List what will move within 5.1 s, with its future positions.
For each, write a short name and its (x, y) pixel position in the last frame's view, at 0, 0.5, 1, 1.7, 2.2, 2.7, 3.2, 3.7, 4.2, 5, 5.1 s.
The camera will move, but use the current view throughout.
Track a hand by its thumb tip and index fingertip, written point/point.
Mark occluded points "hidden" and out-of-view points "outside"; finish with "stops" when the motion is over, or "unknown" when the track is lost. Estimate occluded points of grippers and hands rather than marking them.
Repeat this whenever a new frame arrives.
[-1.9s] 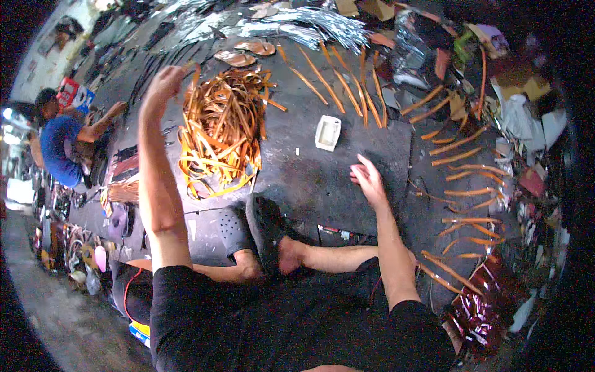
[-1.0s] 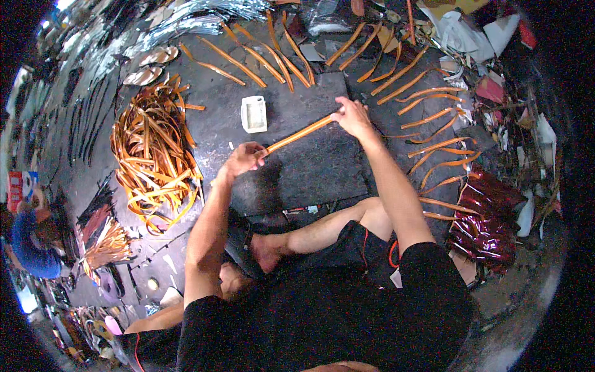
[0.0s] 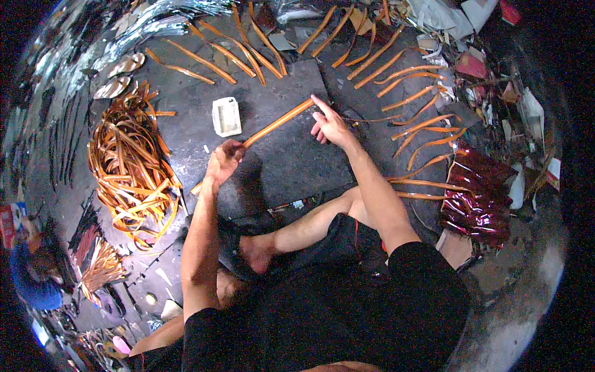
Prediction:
orange leather strip: (251, 141) (244, 150) (268, 127) (251, 142) (248, 144) (250, 143) (250, 145) (299, 101) (419, 28) (389, 58) (389, 58)
left hand: (239, 150)/(240, 149) (231, 159)/(233, 159) (244, 149)/(243, 145) (209, 173)/(211, 176) (207, 177)/(209, 179) (205, 182)/(204, 181) (208, 169)/(210, 164) (227, 113)/(228, 109) outside (375, 59)/(367, 53) (370, 58)/(361, 53)
right hand: (313, 113)/(310, 100) (238, 150)/(242, 130) (219, 140)/(230, 128) (236, 174)/(230, 157) (220, 144)/(228, 118) (266, 148)/(263, 128) (214, 212)/(196, 196) (297, 147)/(289, 141) (298, 120)/(291, 116) (320, 112)/(315, 107) (319, 112)/(313, 107)

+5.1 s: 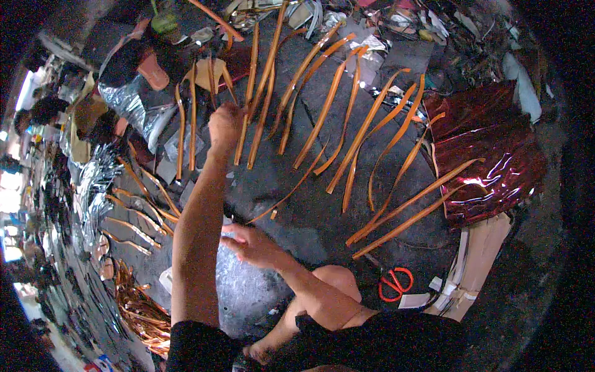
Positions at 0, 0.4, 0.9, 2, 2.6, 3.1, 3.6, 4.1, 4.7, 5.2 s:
orange leather strip: hidden hidden (132, 318) (195, 303) (203, 289) (206, 285) (201, 298) (207, 289) (205, 288) (212, 273)
left hand: (242, 112)/(233, 115) (121, 278)/(116, 272) (131, 316)/(134, 315) (194, 306)/(198, 306) (205, 291)/(206, 287) (206, 284)/(210, 279) (201, 309)/(204, 305) (206, 300)/(208, 294) (193, 316)/(197, 316) (203, 309)/(202, 305)
right hand: (223, 242)/(221, 232) (213, 263)/(208, 243) (220, 265)/(213, 237) (216, 269)/(206, 256) (186, 299)/(178, 276) (228, 250)/(217, 230) (210, 315)/(199, 303) (190, 282)/(186, 273) (221, 319)/(203, 310) (226, 314)/(217, 305)

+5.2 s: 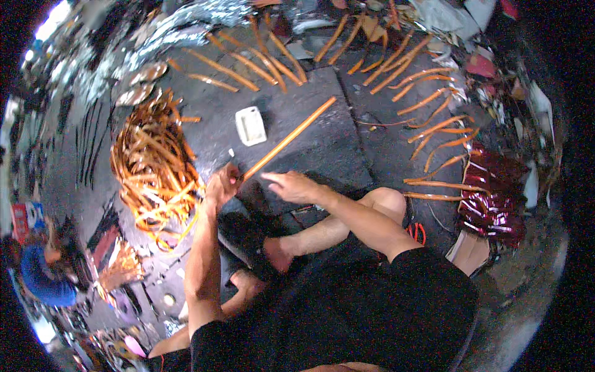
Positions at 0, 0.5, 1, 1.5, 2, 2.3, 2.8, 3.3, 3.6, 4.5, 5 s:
orange leather strip: (284, 142) (285, 139) outside (280, 18) (298, 24) (295, 23) (297, 34) stops
orange leather strip: hidden hidden hidden hidden hidden hidden hidden hidden (122, 155) (244, 177) (257, 151)
left hand: (232, 180)/(233, 175) (226, 178)/(229, 167) outside (285, 33)/(283, 36) (295, 49)/(290, 49) (275, 48)/(277, 44) (111, 141)/(102, 137) (147, 135)/(137, 144) (123, 143)/(125, 150) (234, 172)/(234, 173) (249, 159)/(247, 159)
right hand: (268, 189)/(260, 177) (300, 163)/(294, 153) (306, 143)/(301, 132) (307, 140)/(304, 128) (311, 138)/(309, 127) (311, 139)/(308, 126) (309, 132)/(310, 114) (317, 126)/(319, 112) (316, 125)/(316, 113) (273, 162)/(255, 146) (314, 106)/(313, 90)

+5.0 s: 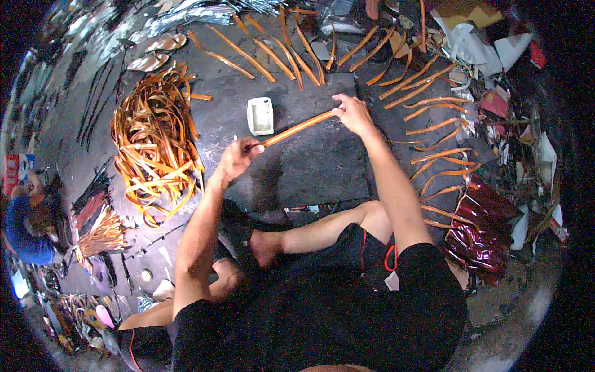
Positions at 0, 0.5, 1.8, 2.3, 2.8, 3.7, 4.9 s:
orange leather strip: (268, 142) (267, 145) (274, 144) (275, 140) (282, 135) (285, 131) (276, 136)
left hand: (259, 148)/(256, 148) (260, 153)/(260, 148) (264, 152)/(266, 147) (265, 150)/(263, 142) (271, 144)/(272, 137) (262, 150)/(264, 144) (231, 152)/(233, 148)
right hand: (333, 111)/(336, 95) (253, 137)/(263, 115) (278, 137)/(284, 115) (255, 135)/(267, 129) (340, 126)/(340, 111) (258, 132)/(264, 109) (231, 192)/(220, 180)

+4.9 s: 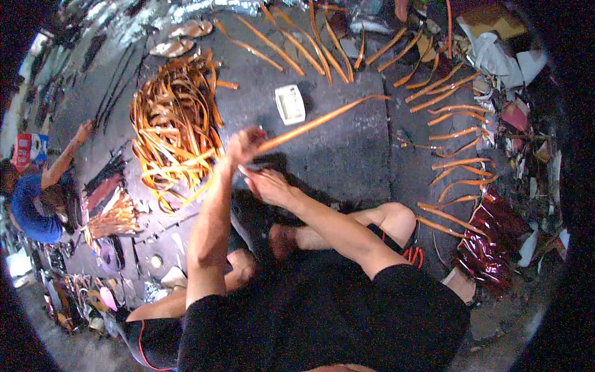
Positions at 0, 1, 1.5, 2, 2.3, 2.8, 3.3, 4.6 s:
orange leather strip: (302, 129) (251, 6) (215, 52) (231, 53) stops
left hand: (255, 141)/(257, 138) outside (234, 63)/(236, 68) (187, 80)/(187, 72) (108, 145)/(106, 129) (72, 171)/(65, 145) (232, 122)/(237, 104) (278, 200)/(278, 196)
right hand: (252, 182)/(241, 169) (371, 121)/(369, 113) (366, 121)/(365, 113) (366, 118)/(380, 107) (349, 135)/(358, 129) (445, 172)/(442, 161) (355, 229)/(363, 224) (359, 142)/(359, 131)

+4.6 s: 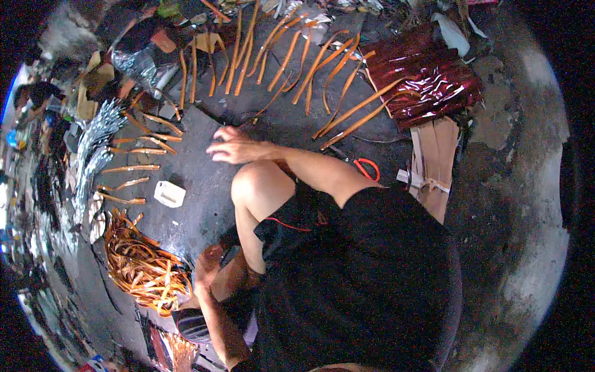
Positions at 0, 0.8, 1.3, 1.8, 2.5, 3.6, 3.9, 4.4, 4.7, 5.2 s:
orange leather strip: (318, 67) (318, 67) (318, 67) (324, 70) (325, 81) (220, 141) (190, 195) (180, 223) (174, 230) (169, 231)
left hand: (221, 251)/(221, 247) (207, 201)/(209, 195) (203, 222)/(205, 216) (205, 211)/(207, 205) (208, 214)/(210, 209) (203, 194)/(182, 178) (166, 223)/(164, 219) (152, 240)/(155, 235) (149, 247)/(152, 242) (146, 253)/(145, 245)
right hand: (225, 163)/(218, 156) (291, 109)/(289, 108) (312, 86)/(313, 85) (310, 86)/(320, 75) (319, 89)/(323, 79) (197, 154)/(193, 151) (176, 209)/(172, 207) (164, 242)/(156, 232) (161, 245)/(153, 240) (152, 249)/(147, 243)

